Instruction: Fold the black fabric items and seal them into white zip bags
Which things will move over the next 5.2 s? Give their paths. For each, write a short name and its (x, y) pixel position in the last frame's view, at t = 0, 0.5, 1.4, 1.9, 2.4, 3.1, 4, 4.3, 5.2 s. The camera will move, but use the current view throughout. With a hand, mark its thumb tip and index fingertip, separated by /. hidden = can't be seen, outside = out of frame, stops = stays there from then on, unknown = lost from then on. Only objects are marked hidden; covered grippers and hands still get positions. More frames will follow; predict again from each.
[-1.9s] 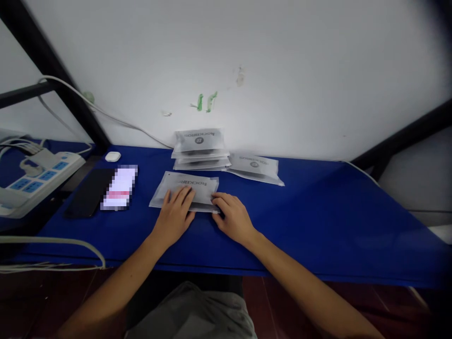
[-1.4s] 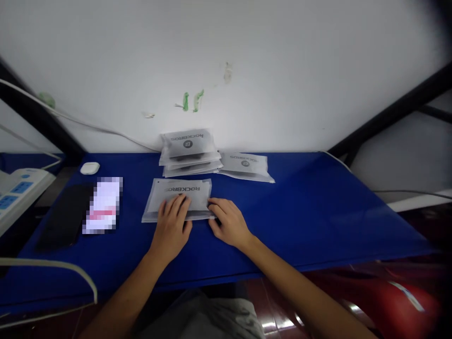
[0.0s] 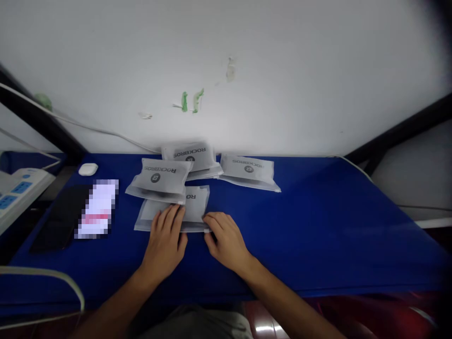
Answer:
white ROCKBROS zip bag: (174, 208) (173, 211) (173, 207) (171, 213) (168, 221) (171, 221) (175, 223) (178, 223) (180, 218)
white ROCKBROS zip bag: (159, 180) (159, 180) (159, 180) (159, 180) (159, 180) (159, 180) (159, 180) (159, 180) (149, 188)
left hand: (181, 228)/(186, 207) (182, 228)/(185, 208) (182, 226)/(188, 212) (184, 231)/(190, 230) (202, 242)/(201, 240) (191, 242)/(192, 239) (164, 247)/(166, 245) (151, 251)/(154, 248) (145, 192)/(141, 193)
right hand: (208, 229)/(200, 221) (207, 228)/(199, 222) (206, 227)/(199, 222) (210, 228)/(205, 231) (210, 238)/(203, 240) (209, 234)/(206, 235) (214, 238)/(211, 243) (218, 237)/(215, 241) (222, 235)/(215, 237)

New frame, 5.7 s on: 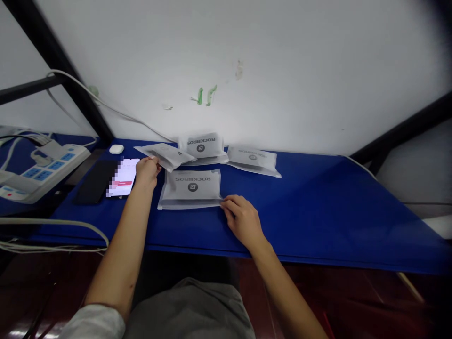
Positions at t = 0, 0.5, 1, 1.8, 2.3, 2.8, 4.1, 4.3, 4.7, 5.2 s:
white ROCKBROS zip bag: (191, 188) (192, 188) (189, 192) (187, 203) (189, 205) (191, 208) (179, 199) (178, 192) (170, 180) (165, 154)
white ROCKBROS zip bag: (166, 155) (175, 133) (172, 146) (169, 150) stops
black fabric item: hidden hidden hidden hidden hidden hidden hidden hidden (169, 208) (184, 197)
left hand: (160, 158)/(155, 158) (173, 135)/(169, 137) (168, 155)/(167, 157) (170, 186)/(171, 189) (172, 188)/(172, 191) (179, 187)/(181, 191) (170, 179)/(174, 184) (167, 174)/(171, 178) (159, 157)/(164, 160) (129, 125)/(133, 125)
right hand: (226, 206)/(220, 207) (226, 206)/(220, 208) (224, 206)/(219, 208) (224, 206)/(217, 194) (223, 205)/(217, 198) (222, 206)/(215, 201) (223, 206)/(216, 203) stops

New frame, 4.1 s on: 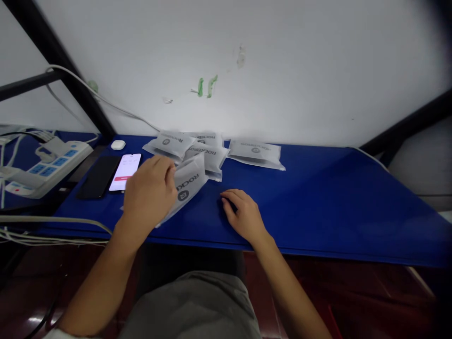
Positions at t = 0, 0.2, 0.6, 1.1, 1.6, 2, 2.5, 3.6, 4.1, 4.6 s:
white ROCKBROS zip bag: (179, 190) (177, 182) (169, 169) (164, 143) (158, 154) (132, 159) stops
black fabric item: hidden hidden (171, 201) (186, 190) (186, 190) (186, 190) (201, 203) (198, 204) (202, 205) (206, 204)
left hand: (171, 172)/(175, 177) (167, 165)/(172, 169) (159, 148)/(164, 151) (126, 114)/(131, 115) (137, 144)/(138, 143) (172, 163)/(173, 161) (206, 197)/(206, 184) (175, 186)/(179, 176) (179, 200)/(182, 200) (191, 203)/(198, 199)
right hand: (225, 199)/(219, 197) (224, 199)/(219, 197) (224, 199)/(219, 198) (224, 199)/(219, 198) (225, 199)/(219, 198) (225, 199)/(218, 198) (221, 199)/(222, 183) (223, 198)/(216, 196) (225, 194)/(221, 194) (219, 211)/(213, 209)

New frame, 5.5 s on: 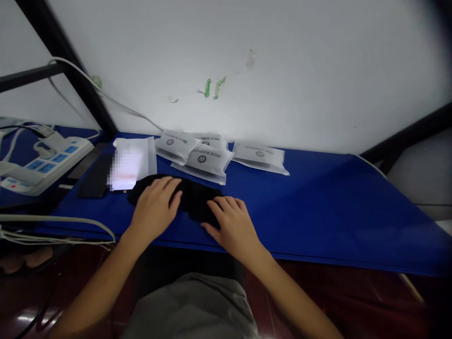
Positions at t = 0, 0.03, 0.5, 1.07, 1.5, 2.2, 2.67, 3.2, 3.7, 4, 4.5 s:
black fabric item: (189, 198) (191, 199) (195, 197) (203, 198) (209, 188) (203, 212) (206, 221) (203, 212) (203, 217) stops
left hand: (175, 190)/(177, 179) (180, 195)/(182, 183) (182, 195)/(181, 188) (185, 198)/(182, 181) (188, 188)/(183, 190) (186, 209)/(186, 204) (184, 207)/(183, 209) (188, 199)/(185, 183) (197, 201)/(193, 180) (197, 203)/(190, 179) (186, 172)/(184, 165)
right hand: (205, 218)/(206, 205) (206, 217)/(206, 206) (262, 207)/(261, 202) (235, 190)/(230, 182) (249, 195)/(249, 197) (236, 219)/(235, 215) (242, 222)/(239, 214) (229, 206)/(228, 191) (225, 202)/(226, 184) (219, 205)/(224, 184) (216, 181)/(222, 169)

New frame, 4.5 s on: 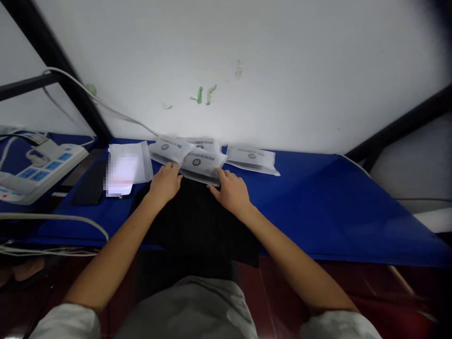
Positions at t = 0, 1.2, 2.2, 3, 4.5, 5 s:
white ROCKBROS zip bag: (169, 150) (169, 150) (169, 150) (169, 150) (159, 159) (158, 156)
white ROCKBROS zip bag: (198, 164) (195, 162) (212, 157) (202, 137) (198, 136) (198, 136)
left hand: (182, 176)/(179, 169) (185, 167)/(183, 166) (192, 160)/(194, 163) (180, 141)/(182, 143) (156, 146)/(154, 145) (154, 145)/(156, 148)
right hand: (211, 184)/(216, 172) (217, 161)/(216, 166) (236, 150)/(239, 156) unknown

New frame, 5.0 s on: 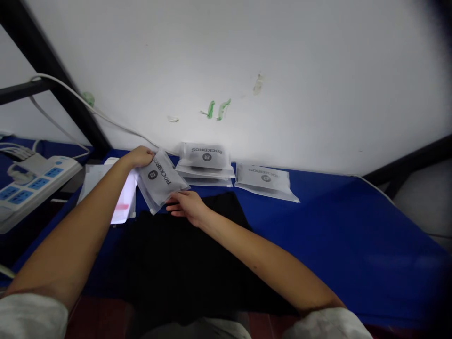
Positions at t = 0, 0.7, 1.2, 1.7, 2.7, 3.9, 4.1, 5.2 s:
white ROCKBROS zip bag: (159, 181) (162, 186) (156, 176) (205, 147) (208, 151) stops
black fabric item: (196, 256) (196, 256) (196, 256) (196, 256) (196, 256) (201, 251) (199, 248) (199, 243)
left hand: (155, 161)/(156, 164) (155, 165)/(156, 168) (142, 142)/(142, 146) (173, 79)/(176, 93) unknown
right hand: (172, 195)/(170, 197) (183, 196)/(181, 199) (182, 202)/(178, 204) (208, 187)/(194, 190) (230, 157)/(231, 162) (215, 236)/(209, 210) (212, 251)/(209, 223) (216, 248)/(214, 223)

